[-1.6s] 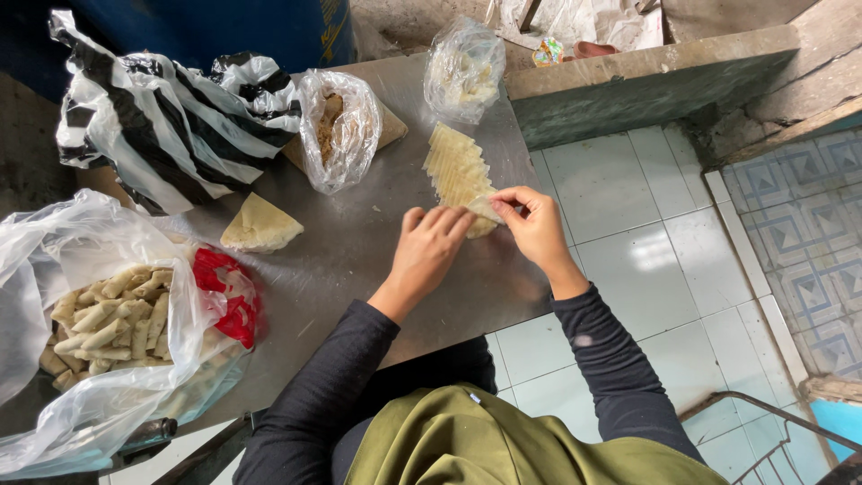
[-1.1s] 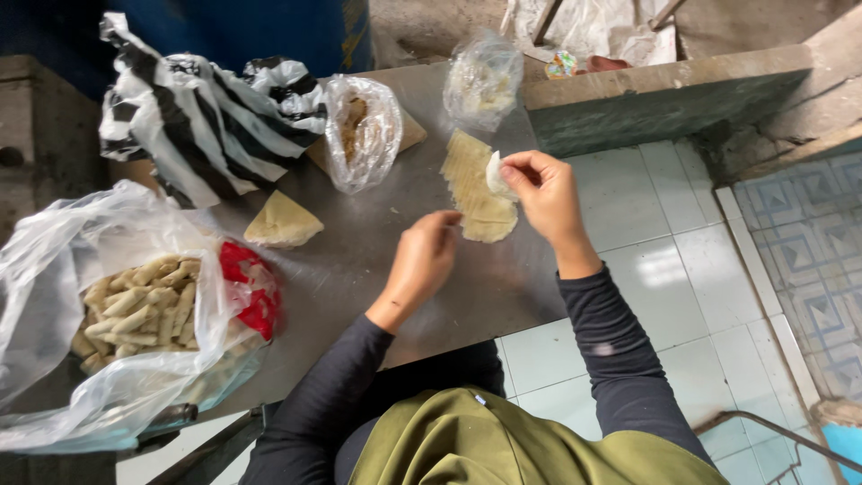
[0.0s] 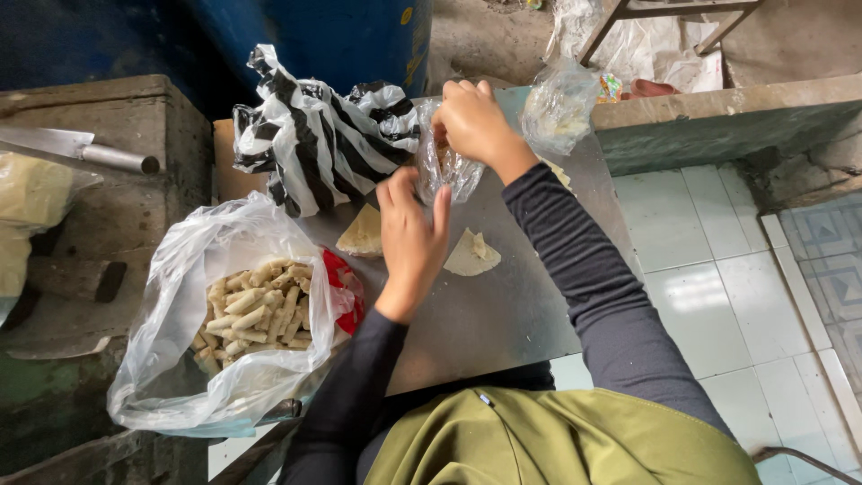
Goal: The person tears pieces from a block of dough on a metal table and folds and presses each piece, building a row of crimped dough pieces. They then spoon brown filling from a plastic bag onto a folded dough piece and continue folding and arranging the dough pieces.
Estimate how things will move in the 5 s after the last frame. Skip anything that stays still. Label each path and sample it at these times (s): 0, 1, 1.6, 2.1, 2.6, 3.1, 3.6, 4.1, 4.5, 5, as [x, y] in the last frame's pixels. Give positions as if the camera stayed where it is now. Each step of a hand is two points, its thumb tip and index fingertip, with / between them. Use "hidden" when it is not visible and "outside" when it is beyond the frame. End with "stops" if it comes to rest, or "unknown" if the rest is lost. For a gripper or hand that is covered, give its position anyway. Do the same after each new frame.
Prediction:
thin triangular dough wrapper: [471, 255] [471, 255] [471, 255] [471, 255] [487, 257] [491, 257] [484, 265] [472, 260] stops
small clear plastic spoon: hidden hidden [462, 135] [470, 138] [475, 139] [483, 144] [521, 197] [496, 248] [492, 253] [494, 272]
left hand: [445, 194]/[413, 175] [430, 207]/[381, 179] [451, 266]/[426, 249] [458, 266]/[449, 255] [472, 255]/[477, 250] [474, 261]/[478, 258] [471, 257]/[479, 254] [451, 273]/[439, 264] [450, 270]/[443, 264] [444, 267]/[444, 252]
right hand: [447, 132]/[440, 138] [425, 161]/[424, 159] [476, 110]/[475, 118] [492, 116]/[482, 129] [497, 117]/[487, 128] [514, 116]/[503, 127] [566, 177]/[555, 183] [536, 230]/[524, 235] [522, 247]/[513, 245] [521, 286]/[513, 279]

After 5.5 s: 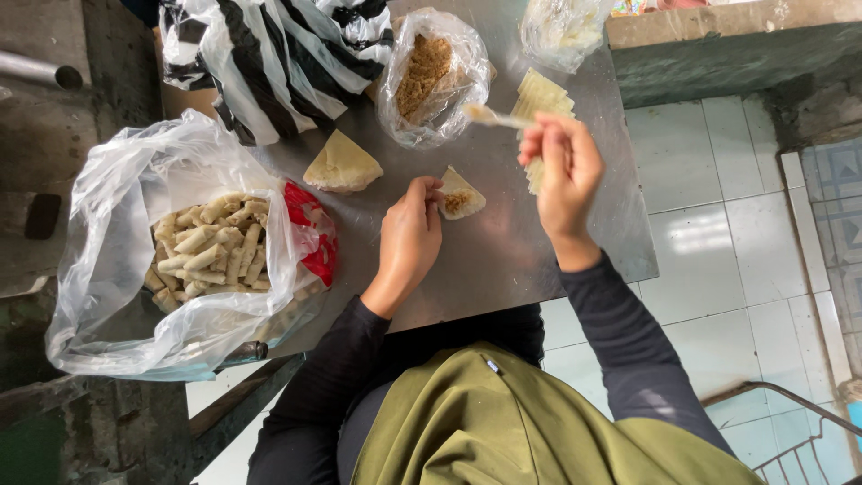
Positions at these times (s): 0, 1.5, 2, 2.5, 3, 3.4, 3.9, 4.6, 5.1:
thin triangular dough wrapper: [458, 197] [452, 186] [450, 185] [452, 185] [451, 188] [451, 183] [450, 184] [452, 188] [453, 173]
left hand: [431, 205]/[435, 184] [443, 211]/[442, 179] [438, 215]/[441, 200] [443, 202]/[440, 193] [435, 192]/[438, 191] [443, 196]/[436, 191] [442, 196]/[438, 192] [444, 190]/[440, 187] [439, 154]/[428, 149]
right hand: [553, 131]/[539, 121] [465, 207]/[462, 187] [460, 214]/[447, 196] [461, 192]/[459, 190] [465, 187]/[463, 183] [461, 191]/[468, 187] [460, 194]/[466, 187] [461, 189]/[465, 184] [463, 138]/[474, 135]

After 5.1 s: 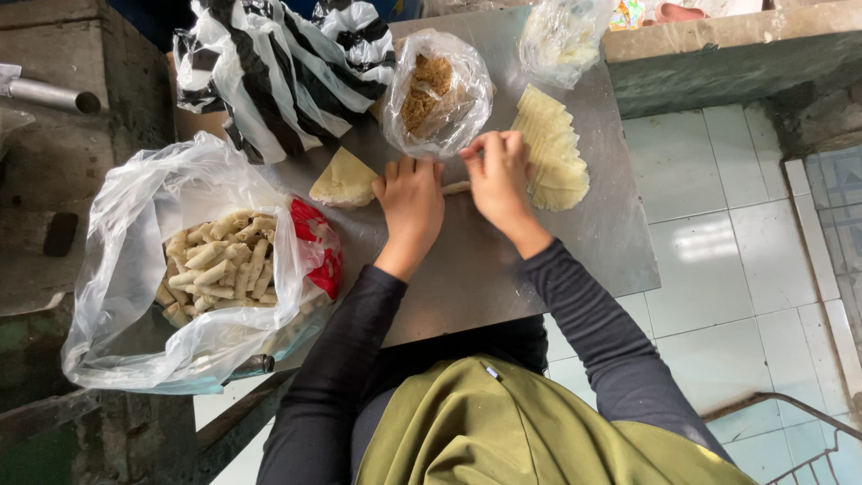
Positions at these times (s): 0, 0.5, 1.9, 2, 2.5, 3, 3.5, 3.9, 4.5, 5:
thin triangular dough wrapper: [455, 187] [332, 195] hidden hidden hidden hidden hidden hidden hidden hidden
thin triangular dough wrapper: hidden hidden [596, 141] [563, 133] [460, 208] stops
small clear plastic spoon: hidden hidden hidden hidden hidden [442, 75] [484, 120] [478, 207] [488, 221] [452, 92]
left hand: [441, 169]/[431, 164] [325, 205]/[314, 208] [534, 192]/[539, 185] [501, 181]/[505, 171] [444, 203]/[435, 189] [440, 210]/[433, 193] [433, 211]/[430, 194] [432, 214]/[429, 192] [433, 207]/[430, 192] [440, 216]/[438, 196]
right hand: [464, 153]/[475, 150] [576, 179]/[577, 175] [606, 132]/[604, 131] [572, 137]/[571, 136] [437, 111]/[437, 67] [464, 49]/[459, 60] [547, 100]/[531, 113] [525, 197]/[510, 202] [520, 236]/[511, 233] [478, 105]/[465, 99]

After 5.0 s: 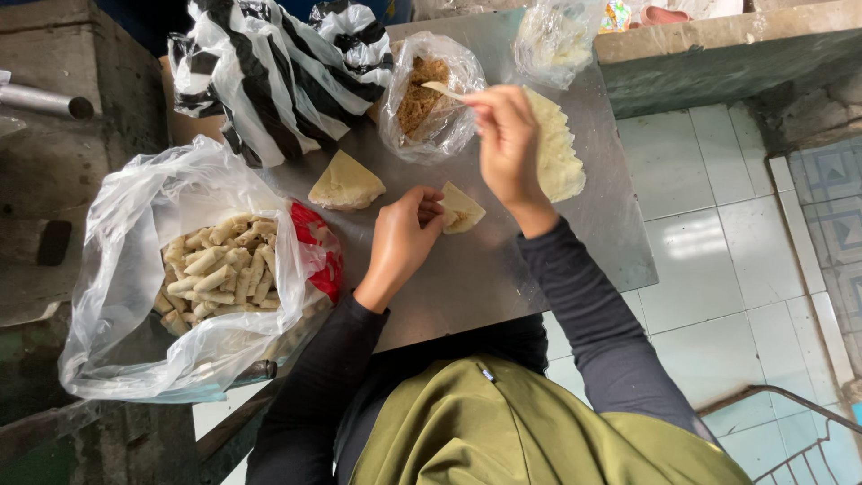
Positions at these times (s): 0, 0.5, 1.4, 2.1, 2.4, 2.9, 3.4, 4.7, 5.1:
left hand: [440, 217]/[438, 197] [446, 218]/[443, 212] [439, 220]/[442, 219] [439, 217]/[438, 215] [442, 208]/[437, 201] [442, 200]/[436, 196] [438, 212]/[430, 210] [326, 222]/[305, 203] [524, 203]/[527, 202]
right hand: [477, 105]/[465, 99] [480, 210]/[489, 194] [461, 232]/[454, 216] [461, 217]/[465, 209] [456, 207]/[468, 198] [458, 197]/[465, 191] [465, 208]/[470, 198] [546, 196]/[547, 192] [555, 201]/[552, 194]

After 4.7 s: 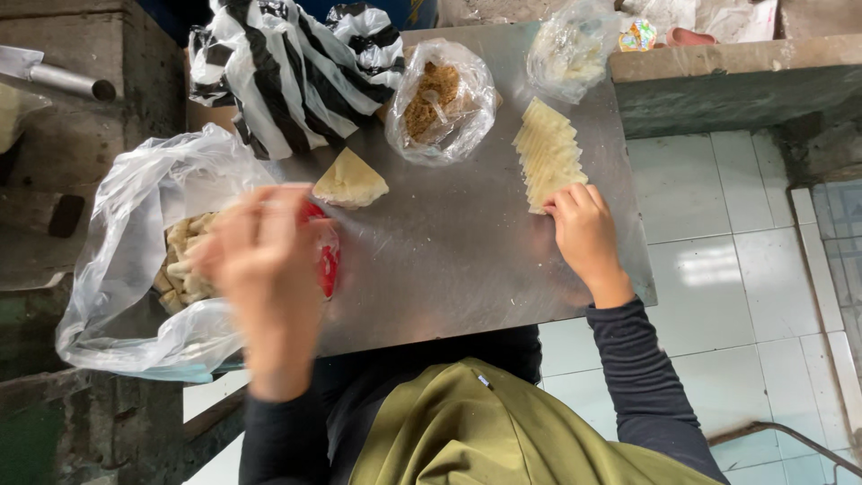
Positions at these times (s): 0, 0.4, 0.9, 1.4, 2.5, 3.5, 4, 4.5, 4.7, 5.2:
thin triangular dough wrapper: hidden [553, 196] [566, 185] [478, 187] [470, 210] stops
small clear plastic spoon: hidden hidden hidden hidden [442, 82] [493, 215] [496, 231] [471, 95] hidden hidden
left hand: [322, 215]/[302, 195] [524, 213]/[527, 213] [537, 197]/[550, 182] [452, 189]/[460, 192] [445, 216]/[442, 207] [444, 217]/[441, 198] [447, 217]/[443, 199] [446, 215]/[450, 199] [452, 221]/[451, 203] [458, 222]/[456, 217]
right hand: [547, 208]/[548, 204] [556, 213]/[553, 206] [581, 175]/[577, 176] [486, 201]/[481, 194] [445, 66]/[444, 69] [521, 221]/[511, 215] [523, 255]/[505, 246] [502, 109]/[493, 92] [453, 123]/[468, 79] [498, 223]/[502, 218]

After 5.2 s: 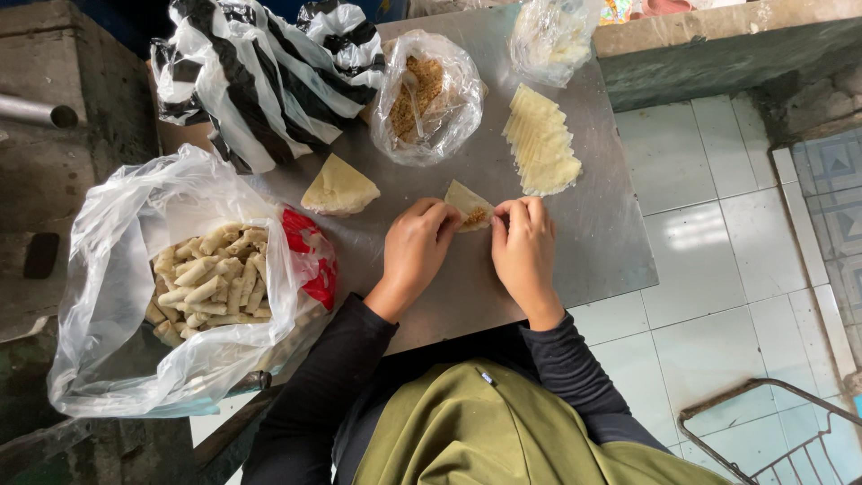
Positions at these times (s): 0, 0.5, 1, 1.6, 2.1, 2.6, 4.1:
left hand: [455, 221]/[452, 216] [454, 232]/[455, 221] [453, 233]/[455, 223] [450, 222]/[451, 220] [452, 211]/[450, 204] [453, 210]/[445, 208] [441, 205]/[430, 192]
right hand: [495, 219]/[499, 213] [491, 218]/[500, 210] [477, 221]/[482, 205] [471, 230]/[464, 210] [468, 210]/[470, 198] [468, 205]/[478, 201] [465, 197]/[469, 177]

